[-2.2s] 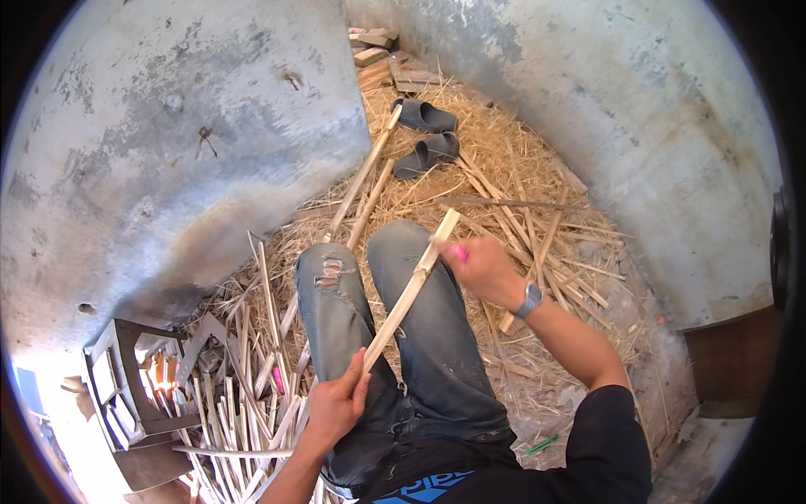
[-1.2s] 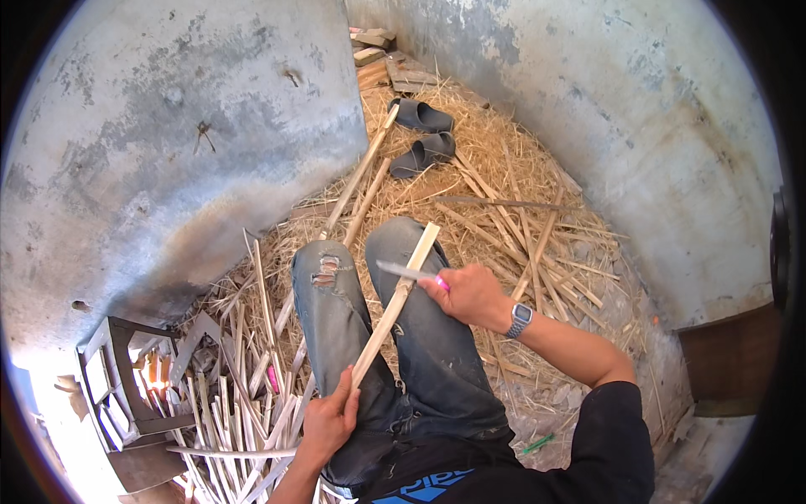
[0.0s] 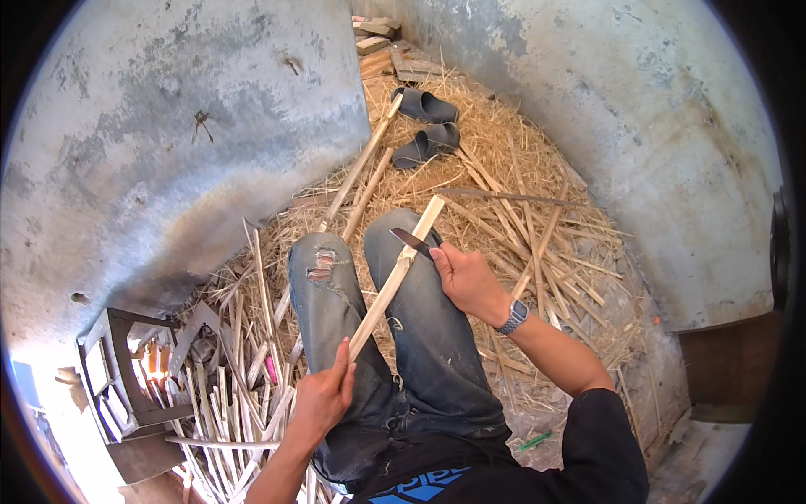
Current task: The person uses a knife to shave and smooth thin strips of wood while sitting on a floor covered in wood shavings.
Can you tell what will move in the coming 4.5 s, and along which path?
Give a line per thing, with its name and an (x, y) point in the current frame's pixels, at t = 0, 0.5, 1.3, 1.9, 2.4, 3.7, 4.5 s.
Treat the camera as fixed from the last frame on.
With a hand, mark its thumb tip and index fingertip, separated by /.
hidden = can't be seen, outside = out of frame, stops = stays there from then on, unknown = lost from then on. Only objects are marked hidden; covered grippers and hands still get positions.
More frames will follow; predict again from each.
knife with pink handle: (426, 249) (422, 256) (435, 226) (446, 198) (407, 242) (438, 225) (448, 218)
right hand: (434, 252)/(446, 269) (432, 251)/(447, 281) (418, 246)/(416, 243) (453, 200)/(459, 217) (415, 241)/(421, 257) (422, 237)/(438, 253) (445, 228)/(448, 239)

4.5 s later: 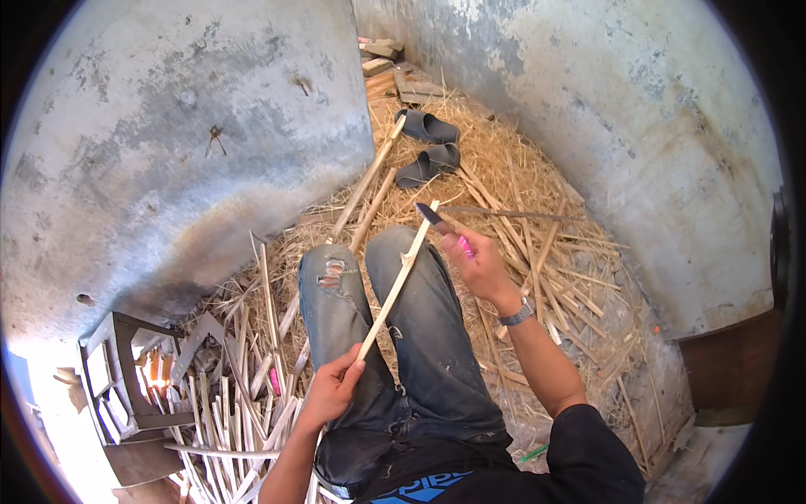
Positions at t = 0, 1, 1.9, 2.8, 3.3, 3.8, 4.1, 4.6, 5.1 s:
knife with pink handle: (447, 231) (428, 252) (427, 260) (422, 263) (465, 204) (429, 252) (425, 262) (427, 250) (455, 205)
left hand: (361, 365)/(362, 350) (367, 368)/(362, 348) (363, 378)/(357, 361) (364, 374)/(358, 356) (365, 373)/(362, 355) (349, 367)/(365, 362) (350, 364)/(368, 360) stops
right hand: (444, 240)/(447, 251) (426, 258)/(451, 269) (433, 257)/(457, 272) (424, 266)/(451, 279) (457, 218)/(474, 240) (429, 252)/(449, 268) (430, 252)/(450, 270) (422, 246)/(443, 265) (454, 206)/(472, 235)

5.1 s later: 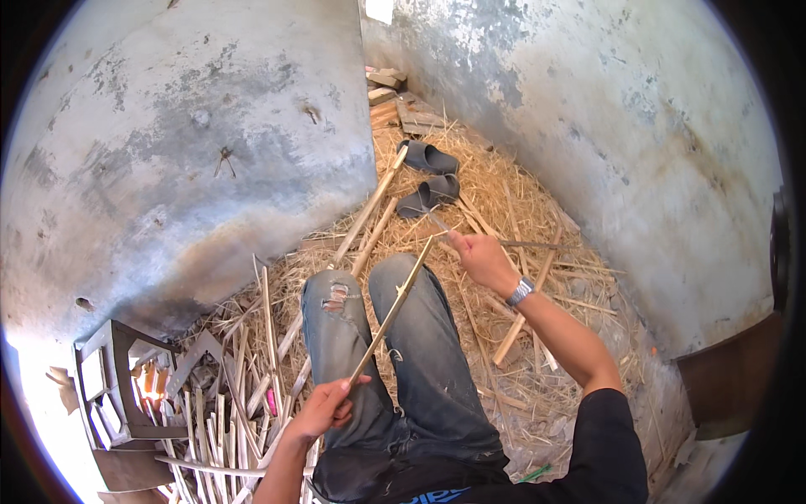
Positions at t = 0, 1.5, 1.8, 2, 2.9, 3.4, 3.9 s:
knife with pink handle: (451, 234) (425, 296) (431, 286) (453, 245) (427, 286) (422, 295) (454, 248)
left hand: (346, 380)/(368, 383) (367, 397)/(359, 379) stops
right hand: (449, 235)/(466, 262) (434, 284)/(457, 297) (435, 279)/(457, 293) (441, 261)/(462, 278) (427, 285)/(451, 300) (431, 288)/(454, 300) (445, 257)/(468, 279)

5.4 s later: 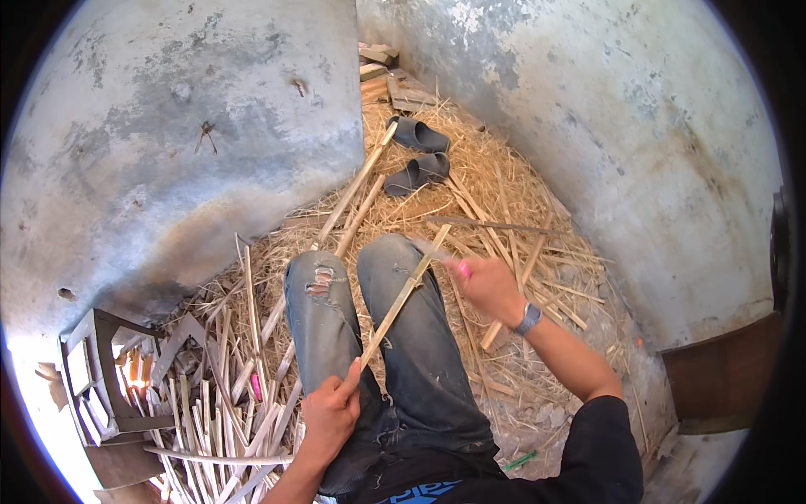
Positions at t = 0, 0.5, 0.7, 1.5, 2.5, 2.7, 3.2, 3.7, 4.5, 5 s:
knife with pink handle: (450, 262) (423, 286) (471, 221) (454, 229) (438, 279) (458, 256) (422, 293) (461, 249) (445, 249) (418, 273)
right hand: (448, 265)/(471, 282) (429, 276)/(452, 290) (464, 223)/(479, 249) (460, 239)/(455, 215) (450, 288)/(434, 267) (450, 275)/(447, 253) (409, 309)/(432, 318) (470, 251)/(468, 273) (448, 253)/(451, 273) (427, 272)/(432, 293)

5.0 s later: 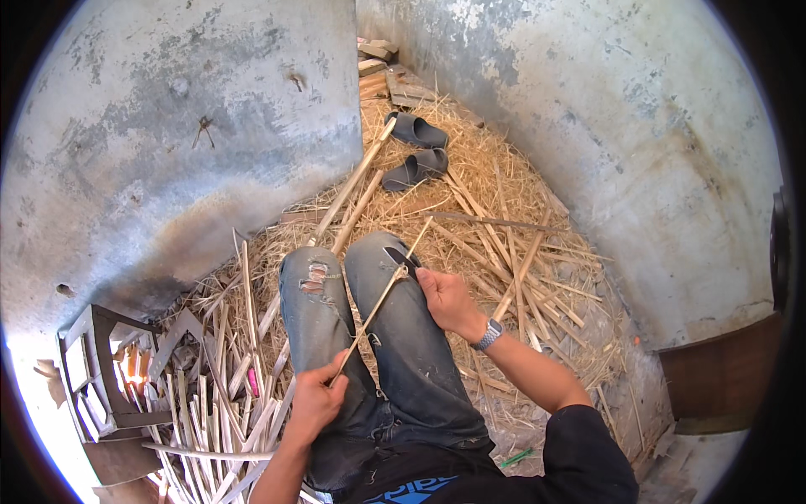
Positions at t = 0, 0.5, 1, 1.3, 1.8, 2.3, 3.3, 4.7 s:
knife with pink handle: (413, 268) (445, 254) (420, 262) (453, 258) (414, 261) (402, 258) (459, 227) (434, 259)
right hand: (422, 268)/(428, 288) (430, 269)/(438, 278) (417, 276)/(430, 278) (435, 278)/(445, 284) (416, 270)/(433, 275) (404, 270)/(429, 279) (455, 237)/(469, 249) (441, 266)/(456, 279)

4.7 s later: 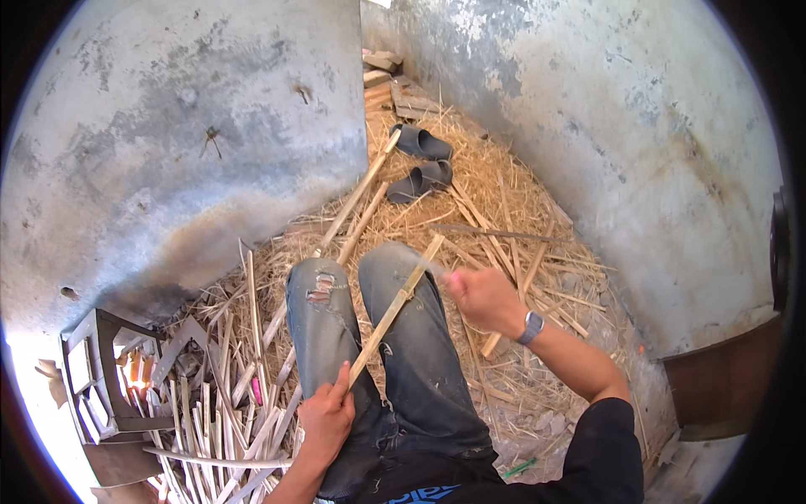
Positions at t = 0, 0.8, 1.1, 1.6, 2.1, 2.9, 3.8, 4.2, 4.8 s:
knife with pink handle: (441, 271) (474, 235) (460, 254) (441, 260) (420, 280) (458, 240) (450, 273) (468, 245) (471, 244)
left hand: (347, 395)/(348, 365) (347, 392)/(348, 363) (346, 381)/(344, 371) (350, 379)/(348, 378) (347, 379)/(349, 380) (349, 383)/(342, 386) (344, 406)/(339, 361) stops
right hand: (448, 278)/(462, 290) (469, 244)/(483, 266) (461, 253)/(471, 275) (434, 273)/(451, 284) (432, 274)/(454, 285) (448, 257)/(465, 272) (444, 279)/(464, 291) (455, 256)/(474, 271) (460, 256)/(476, 272)

